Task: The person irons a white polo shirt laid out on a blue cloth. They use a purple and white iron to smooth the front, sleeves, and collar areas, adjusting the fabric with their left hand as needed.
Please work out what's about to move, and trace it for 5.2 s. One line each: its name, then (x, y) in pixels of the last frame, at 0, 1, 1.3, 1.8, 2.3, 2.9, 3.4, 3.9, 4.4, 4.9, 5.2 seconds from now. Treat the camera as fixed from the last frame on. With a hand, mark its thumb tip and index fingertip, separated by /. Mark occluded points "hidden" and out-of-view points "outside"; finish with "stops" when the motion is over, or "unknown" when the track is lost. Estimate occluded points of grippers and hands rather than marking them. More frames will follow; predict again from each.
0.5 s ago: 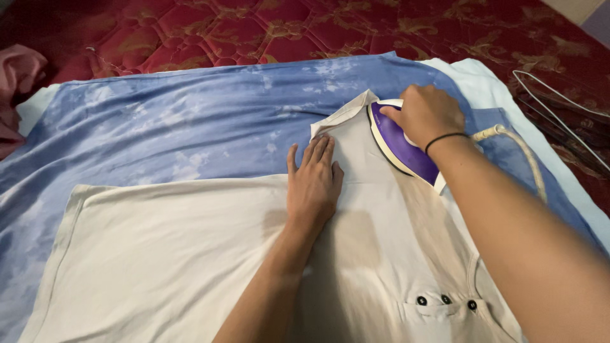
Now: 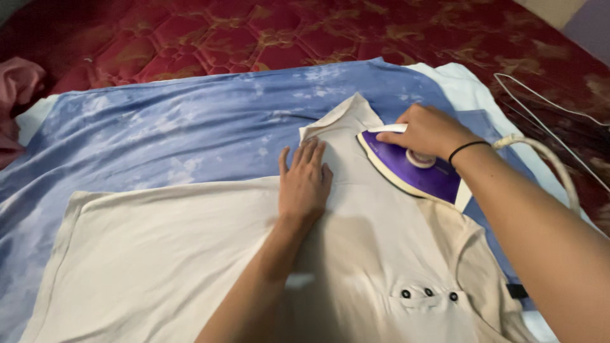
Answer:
purple and white iron: (417, 166) (413, 159) (401, 144) (416, 166) (422, 189) (369, 190) (374, 183) (396, 206) (367, 204) (370, 208) (353, 207)
white polo shirt: (294, 278) (306, 266) (308, 265) (294, 283) (294, 283) (294, 283) (291, 290) (294, 285) (286, 291) (291, 290) (290, 287)
left hand: (325, 167)/(321, 142) (351, 95)/(353, 88) (359, 104)/(362, 89) (339, 168)/(348, 146) (310, 186)/(308, 157) (310, 189)/(308, 163) (305, 204)/(306, 196) (285, 167)/(286, 168) (283, 165)/(282, 158) (219, 189)/(216, 177) (148, 192)/(144, 185)
right hand: (380, 141)/(397, 137) (382, 133)/(407, 133) (376, 115)/(396, 112) (386, 133)/(406, 137) (377, 172)/(395, 166) (330, 162)/(351, 160) (339, 151)/(364, 153) (348, 199)/(365, 188) (328, 187)/(352, 175) (327, 197)/(352, 185) (312, 200)/(338, 187)

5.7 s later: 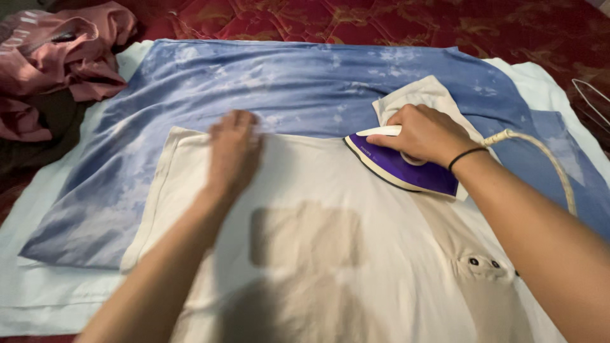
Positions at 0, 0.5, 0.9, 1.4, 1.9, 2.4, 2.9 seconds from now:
purple and white iron: (405, 164) (401, 179) (366, 180) (301, 178) (261, 166) (326, 171) (423, 170)
left hand: (262, 137)/(259, 124) (319, 182)/(318, 150) (249, 167)/(242, 134) (209, 170)/(198, 138) (207, 171)/(194, 139) stops
right hand: (371, 142)/(395, 146) (363, 159)/(392, 165) (327, 167)/(350, 163) (261, 166)/(286, 155) (218, 151)/(244, 138) (286, 158)/(311, 147) (389, 158)/(409, 145)

